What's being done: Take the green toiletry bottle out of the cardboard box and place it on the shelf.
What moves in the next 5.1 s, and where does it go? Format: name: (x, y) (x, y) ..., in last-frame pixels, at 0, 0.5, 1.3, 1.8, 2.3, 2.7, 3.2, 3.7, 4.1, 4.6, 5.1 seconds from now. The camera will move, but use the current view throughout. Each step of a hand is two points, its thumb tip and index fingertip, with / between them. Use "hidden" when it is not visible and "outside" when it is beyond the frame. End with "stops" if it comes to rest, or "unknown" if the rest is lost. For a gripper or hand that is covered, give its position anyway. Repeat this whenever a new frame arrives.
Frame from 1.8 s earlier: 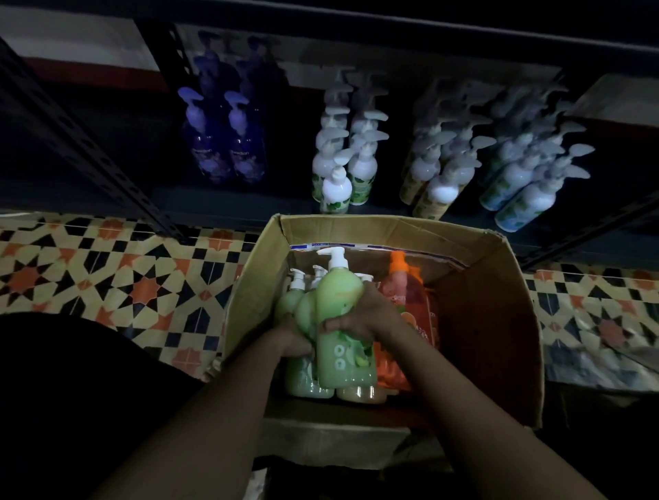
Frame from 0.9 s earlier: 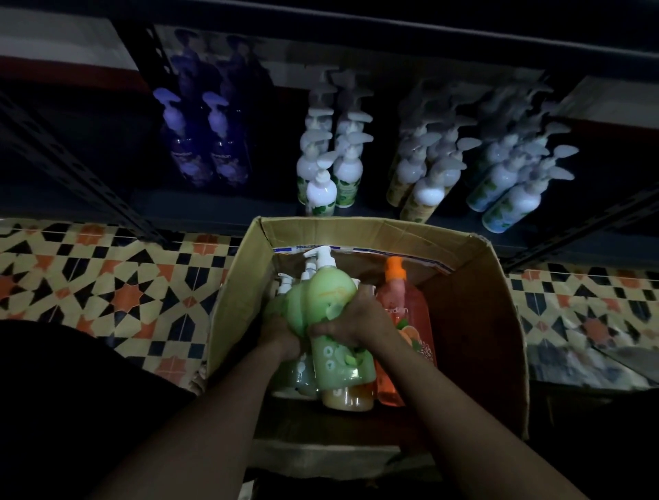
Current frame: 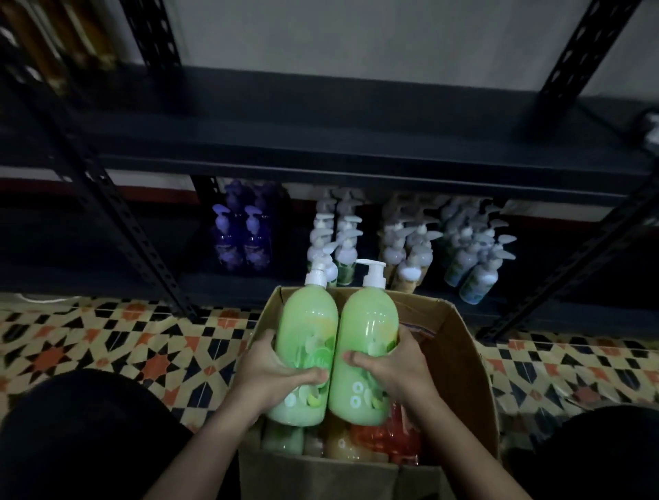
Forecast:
green pump bottle: (305, 353) (208, 171) outside (127, 25) (132, 29) (132, 32) (128, 25) (128, 26) (129, 29) (128, 24) (126, 24)
green pump bottle: (364, 354) (312, 192) outside (199, 7) (204, 6) (204, 2) outside (186, 16) (188, 21) stops
left hand: (327, 377)/(297, 342) (260, 219)/(197, 162) (147, 16)/outside (174, 55)/(88, 4) (175, 61)/(112, 18) (171, 67)/(116, 35) (168, 63)/(121, 28) (168, 65)/(122, 31) (171, 69)/(109, 36) (166, 69)/(122, 38) (167, 67)/(120, 36)
right hand: (342, 360)/(371, 329) (285, 229)/(331, 143) (169, 36)/outside (187, 43)/outside (187, 45)/outside (181, 33)/outside (160, 7)/outside (163, 37)/outside (168, 47)/(210, 8) (171, 53)/(208, 16) (165, 48)/(210, 13)

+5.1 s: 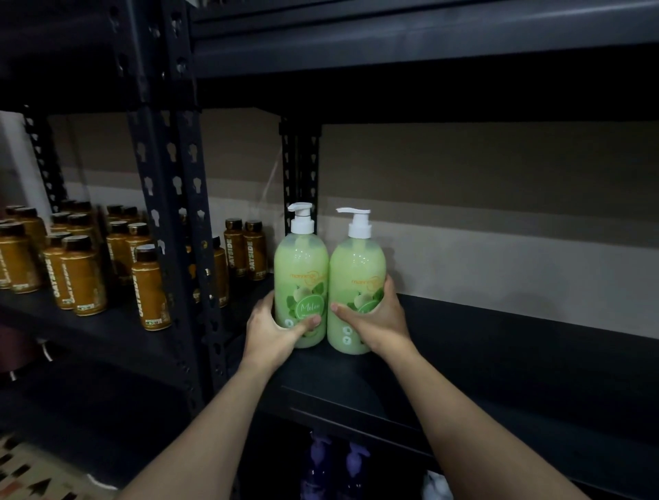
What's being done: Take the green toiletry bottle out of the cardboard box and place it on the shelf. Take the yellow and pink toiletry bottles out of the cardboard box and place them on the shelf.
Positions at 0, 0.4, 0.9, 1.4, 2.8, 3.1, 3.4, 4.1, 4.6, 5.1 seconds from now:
left hand: (322, 319)/(291, 291) (323, 321)/(291, 293) (318, 306)/(280, 284) outside outside outside outside outside outside (594, 430)/(466, 303)
right hand: (327, 310)/(367, 274) (330, 310)/(367, 274) (366, 315)/(407, 269) outside outside outside outside outside outside (585, 440)/(631, 361)

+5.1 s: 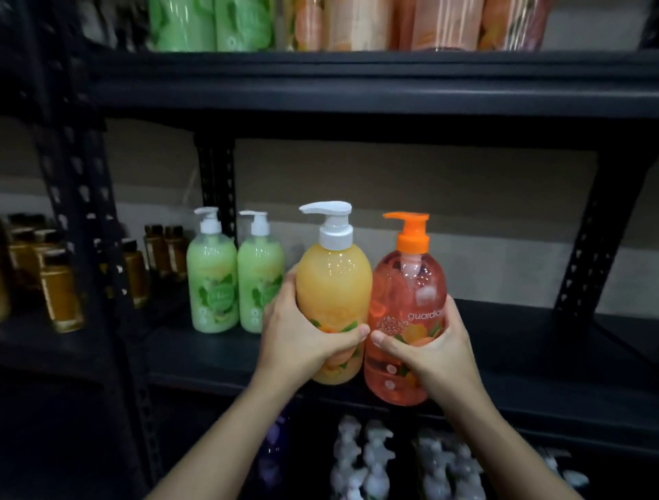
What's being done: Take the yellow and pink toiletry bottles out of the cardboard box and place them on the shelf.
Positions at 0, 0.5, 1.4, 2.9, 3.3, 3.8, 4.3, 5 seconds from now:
yellow pump bottle: (334, 309) (346, 267) (339, 287) (341, 289) (340, 290) (338, 290) (339, 289) (342, 269)
pink bottle with orange pump: (405, 325) (403, 283) (408, 295) (395, 291) (391, 293) (391, 293) (396, 293) (393, 271)
left hand: (370, 334)/(313, 269) (376, 275)/(334, 232) (367, 290)/(331, 259) (366, 294)/(334, 266) (367, 294)/(334, 268) (365, 294)/(331, 267) (367, 295)/(333, 268) (353, 328)/(340, 302)
right hand: (370, 342)/(406, 296) (373, 285)/(406, 253) (381, 297)/(414, 265) (370, 288)/(405, 262) (367, 295)/(395, 270) (369, 297)/(395, 271) (373, 299)/(400, 272) (402, 317)/(416, 283)

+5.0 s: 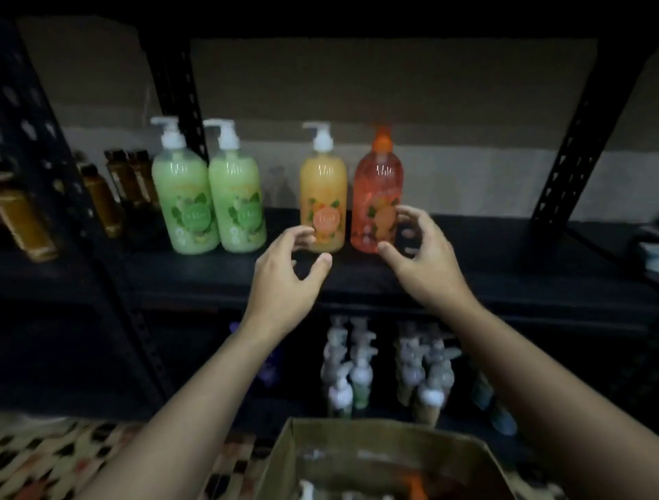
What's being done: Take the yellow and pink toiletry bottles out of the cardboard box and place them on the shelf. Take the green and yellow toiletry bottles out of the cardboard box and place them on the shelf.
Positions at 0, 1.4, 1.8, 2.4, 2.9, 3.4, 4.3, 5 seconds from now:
green pump bottle: hidden outside outside outside outside outside (161, 199) (195, 219)
yellow pump bottle: hidden outside outside outside outside outside (248, 208) (262, 218)
left hand: (329, 256)/(315, 232) outside outside outside outside outside/(282, 483) (208, 192)/(144, 129) (224, 206)/(166, 165)
right hand: (379, 244)/(394, 209) outside outside outside outside outside/(378, 474) (217, 202)/(262, 120) (240, 207)/(273, 151)

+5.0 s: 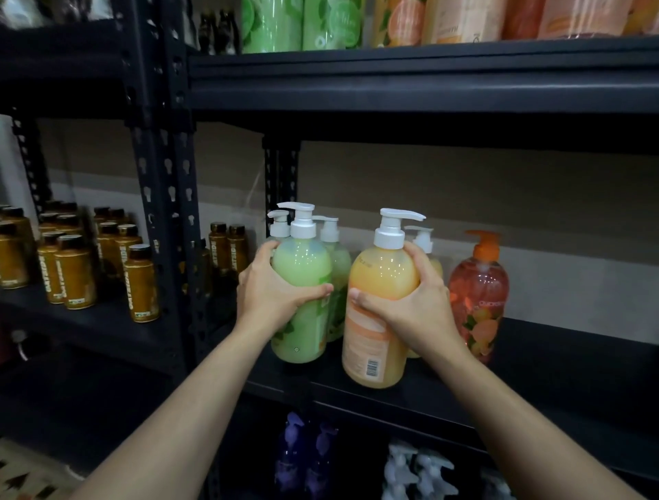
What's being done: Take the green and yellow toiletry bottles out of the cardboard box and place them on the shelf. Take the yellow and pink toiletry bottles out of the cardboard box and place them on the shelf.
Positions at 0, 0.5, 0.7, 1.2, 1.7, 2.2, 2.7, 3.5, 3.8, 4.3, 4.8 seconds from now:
green pump bottle: (302, 297) (301, 306) (303, 306) (303, 306) (304, 306) (302, 305) (301, 304) (289, 304) stops
yellow pump bottle: (379, 313) (381, 325) (381, 326) (363, 294) (360, 304) (366, 304) (368, 304) (380, 314) stops
left hand: (331, 287)/(282, 241) (333, 295)/(283, 257) (332, 299)/(285, 258) (328, 299)/(279, 256) (329, 300)/(280, 258) (327, 299)/(280, 256) (330, 300)/(282, 258) (363, 299)/(334, 275) (420, 468)/(410, 468) outside outside
right hand: (354, 296)/(392, 243) (350, 304)/(391, 253) (350, 305)/(392, 255) (337, 273)/(376, 230) (333, 287)/(368, 246) (343, 292)/(389, 246) (343, 293)/(390, 250) (392, 314)/(410, 267) (462, 461)/(472, 416) outside outside

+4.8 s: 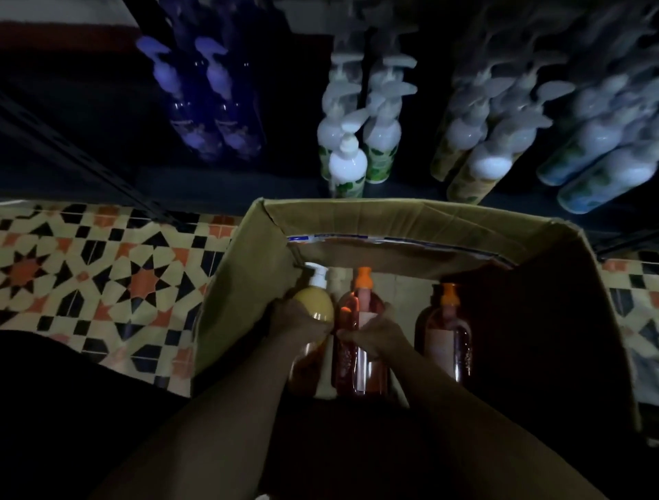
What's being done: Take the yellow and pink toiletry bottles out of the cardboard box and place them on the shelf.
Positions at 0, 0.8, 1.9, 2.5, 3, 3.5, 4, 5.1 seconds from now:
yellow pump bottle: (310, 338) (325, 344) hidden hidden hidden hidden hidden hidden
pink bottle with orange pump: (361, 342) (384, 353) hidden hidden hidden hidden hidden hidden
left hand: (338, 322)/(297, 307) (357, 356)/(316, 318) unknown
right hand: (337, 334)/(370, 329) (361, 345)/(380, 329) unknown

